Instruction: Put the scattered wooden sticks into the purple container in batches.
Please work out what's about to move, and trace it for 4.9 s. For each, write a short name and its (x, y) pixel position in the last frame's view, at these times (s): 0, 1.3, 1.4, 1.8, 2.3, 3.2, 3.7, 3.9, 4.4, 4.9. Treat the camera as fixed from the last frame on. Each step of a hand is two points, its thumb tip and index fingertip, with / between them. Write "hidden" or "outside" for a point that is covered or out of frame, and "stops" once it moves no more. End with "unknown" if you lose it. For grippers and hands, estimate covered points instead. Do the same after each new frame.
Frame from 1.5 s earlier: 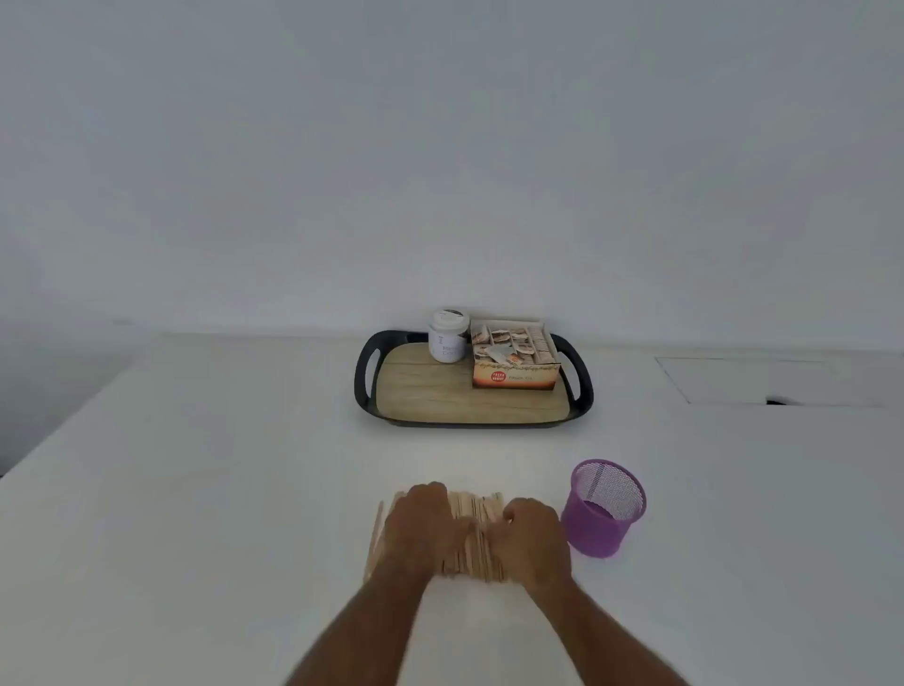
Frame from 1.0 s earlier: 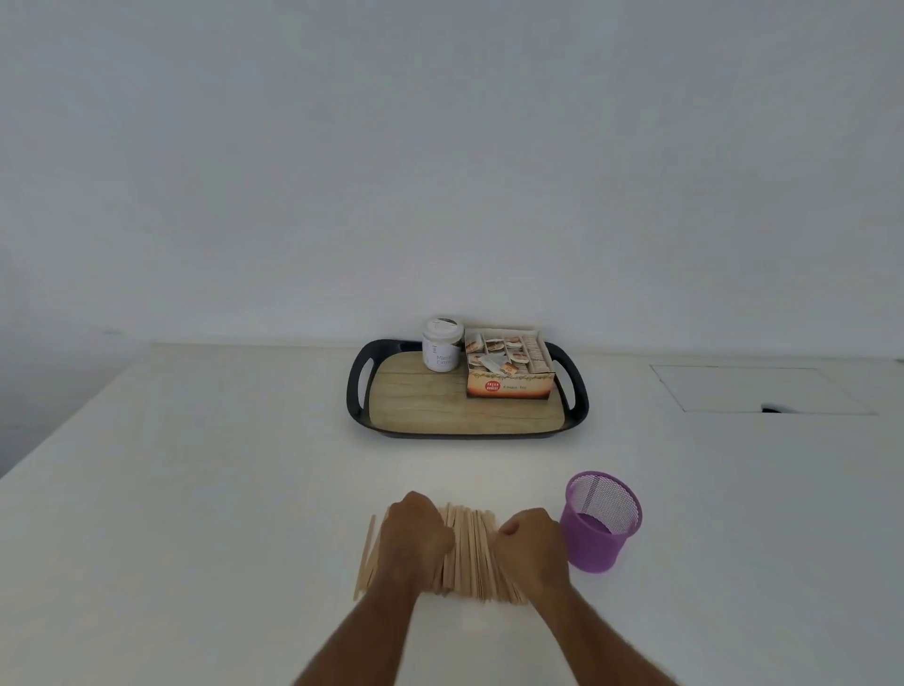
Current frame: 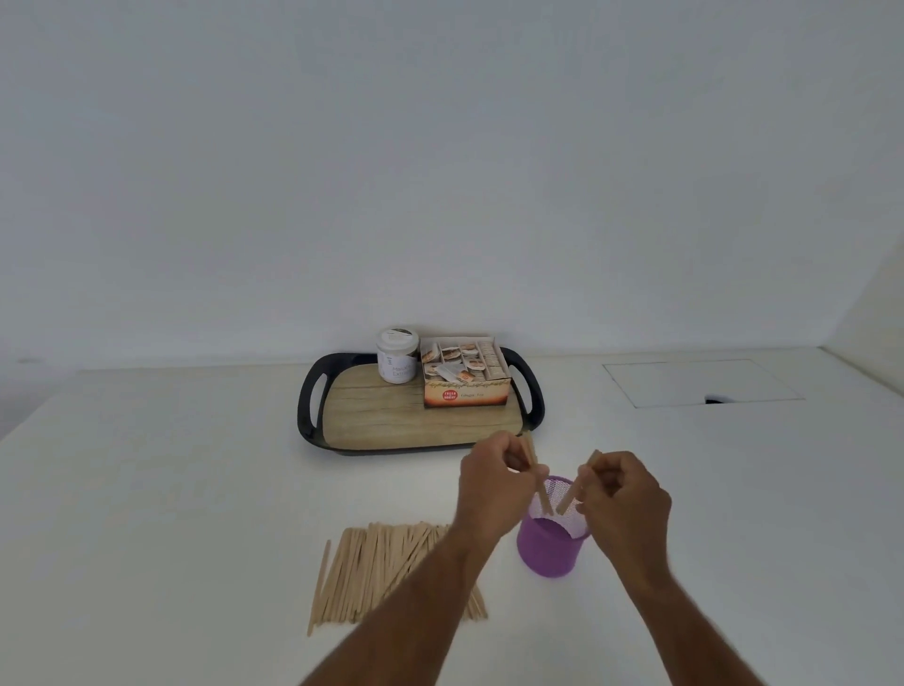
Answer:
bunch of wooden sticks: hidden hidden hidden (457, 537) (517, 481) hidden hidden hidden hidden hidden
bunch of wooden sticks: hidden hidden hidden hidden hidden hidden hidden hidden (456, 544) (470, 508)
left hand: (545, 472)/(534, 467) (415, 563)/(402, 544) (410, 558)/(404, 545) (408, 555)/(404, 552) (446, 486)/(446, 482) (511, 499)/(512, 477) (427, 539)/(402, 526) (429, 560)/(399, 544) (389, 548)/(389, 546) (439, 488)/(437, 473)
right hand: (584, 469)/(589, 472) (453, 556)/(461, 568) (459, 555)/(461, 567) (465, 547)/(458, 558) (514, 478)/(514, 483) (549, 493)/(558, 477) (440, 541)/(453, 532) (432, 548)/(453, 545) (464, 539)/(456, 546) (462, 504)/(463, 486)

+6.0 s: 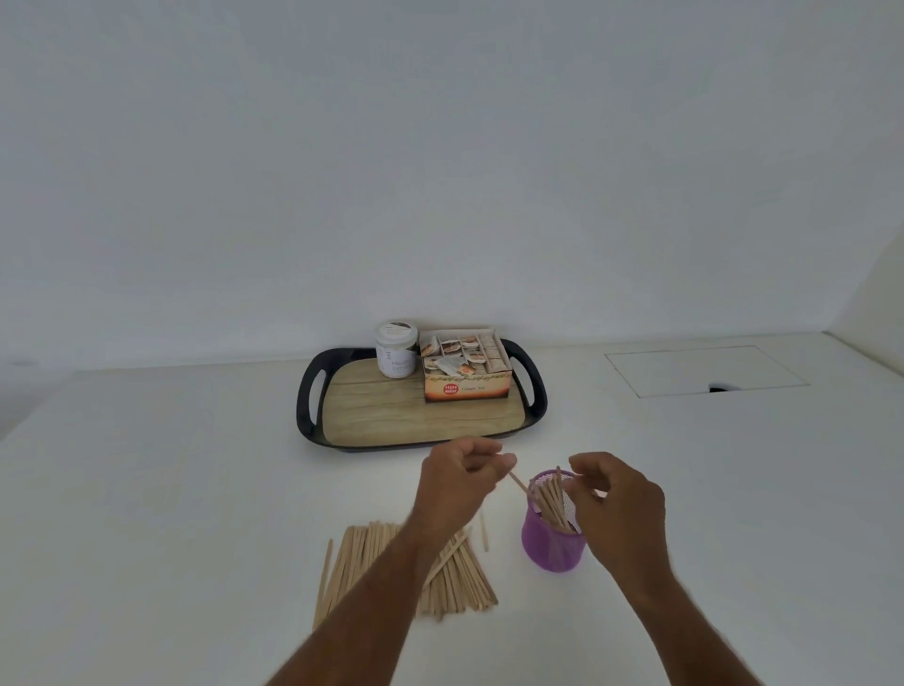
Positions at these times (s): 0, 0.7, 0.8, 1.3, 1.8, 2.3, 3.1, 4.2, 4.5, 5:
bunch of wooden sticks: hidden hidden hidden hidden (437, 492) (551, 494) hidden hidden hidden hidden
bunch of wooden sticks: hidden hidden hidden (463, 532) (472, 498) (586, 481) hidden hidden hidden hidden
bunch of wooden sticks: hidden hidden hidden hidden hidden hidden hidden hidden (405, 511) (508, 472)
bunch of wooden sticks: hidden hidden hidden hidden hidden hidden hidden (458, 535) (472, 505) (589, 459)
left hand: (506, 456)/(499, 448) (436, 569)/(400, 547) (422, 568)/(401, 552) (392, 545)/(400, 540) (446, 479)/(439, 461) (544, 479)/(547, 467) (441, 492)/(429, 484) (397, 554)/(399, 546) (399, 531)/(403, 522) (511, 465)/(504, 453)
right hand: (564, 484)/(569, 462) (425, 552)/(463, 548) (451, 552)/(464, 554) (478, 550)/(467, 563) (480, 512)/(477, 502) (583, 487)/(589, 480) (493, 506)/(493, 493) (463, 540)/(461, 543) (468, 519)/(476, 524) (582, 467)/(586, 470)

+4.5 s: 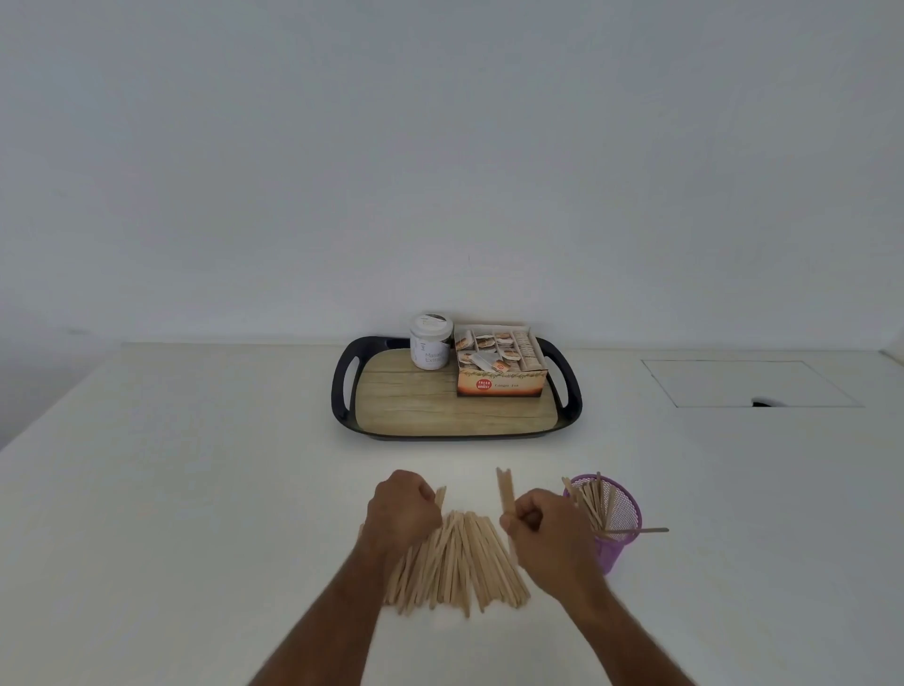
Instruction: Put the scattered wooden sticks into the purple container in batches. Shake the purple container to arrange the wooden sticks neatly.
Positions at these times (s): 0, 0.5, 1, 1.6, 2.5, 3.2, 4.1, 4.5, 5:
bunch of wooden sticks: (436, 504) (548, 473) (602, 489) hidden hidden hidden hidden hidden hidden
bunch of wooden sticks: (507, 504) (634, 467) (625, 483) hidden hidden hidden hidden hidden hidden
bunch of wooden sticks: hidden hidden hidden hidden hidden (448, 509) (593, 504) hidden hidden
bunch of wooden sticks: hidden hidden hidden hidden hidden (497, 518) (616, 507) hidden hidden
left hand: (430, 523)/(435, 515) (551, 466)/(545, 454) (600, 481)/(601, 470) (534, 459)/(530, 447) (445, 554)/(435, 537) (436, 524)/(445, 518) (593, 494)/(590, 479) (513, 435)/(508, 434) (343, 524)/(319, 488)
right hand: (503, 518)/(511, 523) (625, 475)/(630, 478) (619, 488)/(623, 496) (575, 493)/(574, 478) (503, 547)/(502, 556) (508, 528)/(504, 536) (622, 490)/(622, 479) (643, 482)/(658, 463) (548, 551)/(602, 499)

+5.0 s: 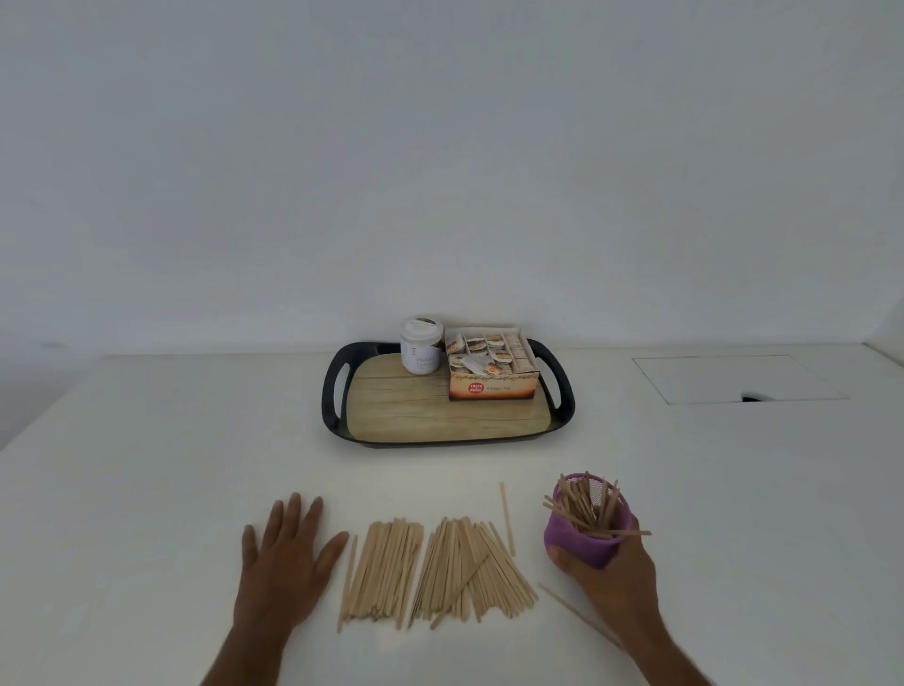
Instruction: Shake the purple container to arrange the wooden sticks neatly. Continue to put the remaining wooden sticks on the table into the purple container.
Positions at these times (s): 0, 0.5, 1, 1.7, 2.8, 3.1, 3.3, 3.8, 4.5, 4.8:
purple mesh container: (588, 522) (581, 502) (579, 500) (578, 500) (592, 508) stops
left hand: (337, 535)/(312, 498) (338, 534)/(313, 491) (339, 534)/(312, 491) (339, 533)/(313, 490) (340, 534)/(313, 491) (339, 535)/(312, 491) (339, 532)/(313, 490) (388, 501)/(381, 496) (464, 568)/(444, 538) (437, 558)/(435, 546)
right hand: (546, 555)/(598, 500) (548, 529)/(607, 489) (548, 525)/(607, 486) (555, 524)/(618, 483) (555, 536)/(615, 497) (555, 538)/(616, 493) (563, 550)/(626, 506) (568, 602)/(572, 606) (489, 525)/(498, 540) (499, 530)/(499, 541)

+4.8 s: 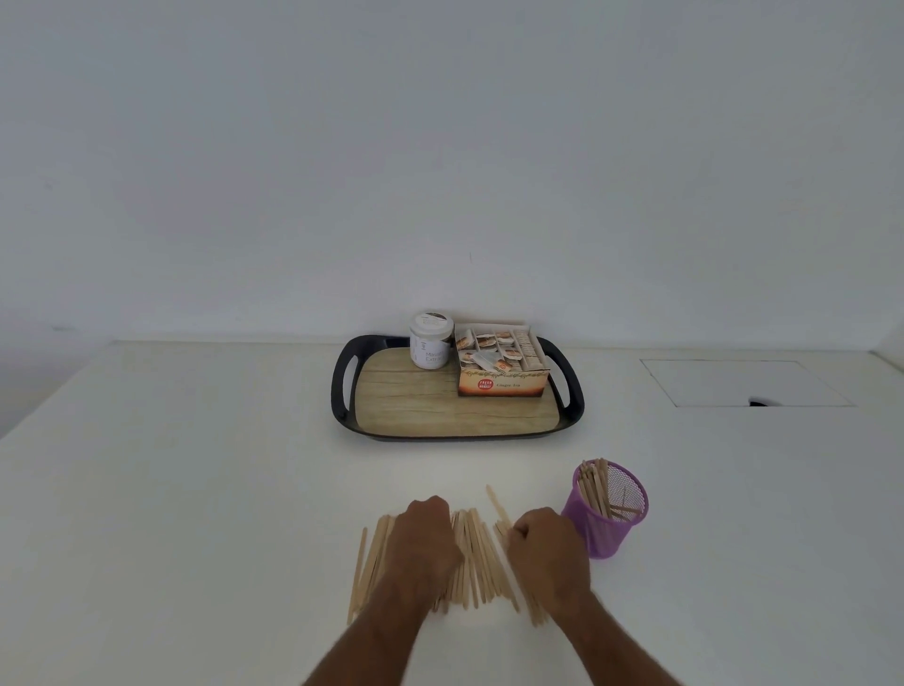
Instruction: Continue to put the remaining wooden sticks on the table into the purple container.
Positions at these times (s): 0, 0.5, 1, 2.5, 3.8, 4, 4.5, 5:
bunch of wooden sticks: hidden (440, 566) (443, 562) (597, 491) hidden hidden hidden hidden
bunch of wooden sticks: (518, 566) (509, 542) (533, 513) (615, 492) hidden hidden hidden hidden
bunch of wooden sticks: hidden hidden hidden hidden (455, 543) (457, 530) (535, 469) (598, 487)
bunch of wooden sticks: hidden hidden hidden hidden (512, 544) (515, 525) (611, 458) (613, 487)
left hand: (446, 553)/(445, 542) (436, 548)/(438, 544) (439, 543)/(436, 538) (571, 476)/(581, 448) (437, 542)/(445, 540) (450, 528)/(455, 526) (545, 462)/(544, 445) (596, 477)/(597, 464)
right hand: (509, 527)/(508, 538) (513, 527)/(511, 538) (530, 498)/(531, 505) (631, 469)/(636, 453) (523, 538)/(514, 546) (523, 528)/(518, 536) (605, 467)/(614, 462) (611, 467)/(620, 468)

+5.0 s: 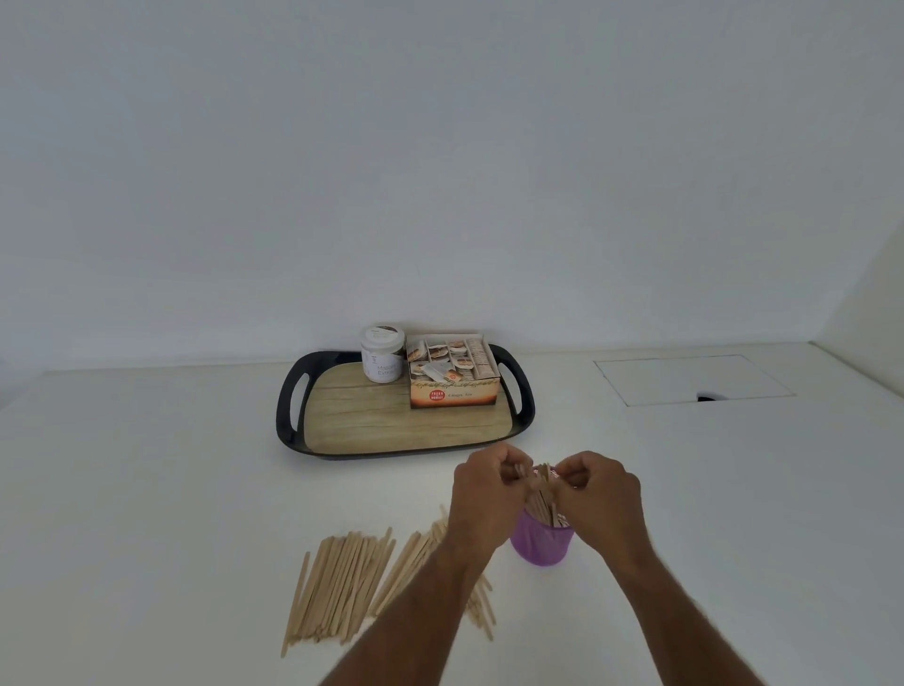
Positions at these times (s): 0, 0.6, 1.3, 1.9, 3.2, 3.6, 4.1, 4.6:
bunch of wooden sticks: hidden hidden (412, 556) (399, 550) (529, 494) hidden hidden hidden
bunch of wooden sticks: hidden hidden (453, 554) (457, 554) (551, 493) hidden hidden hidden
bunch of wooden sticks: hidden hidden hidden hidden hidden (416, 575) (414, 564) (408, 546)
bunch of wooden sticks: hidden hidden hidden hidden hidden (466, 570) (454, 550) (453, 547)
left hand: (533, 484)/(532, 471) (441, 519)/(426, 509) (411, 569)/(399, 549) (379, 549)/(392, 554) (522, 481)/(515, 457) (455, 477)/(450, 467) (436, 572)/(402, 547) (388, 564)/(393, 553)
right hand: (548, 473)/(558, 473) (461, 539)/(471, 530) (460, 573)/(470, 563) (471, 567)/(471, 564) (563, 473)/(563, 466) (529, 478)/(526, 468) (438, 562)/(465, 543) (464, 554)/(464, 557)

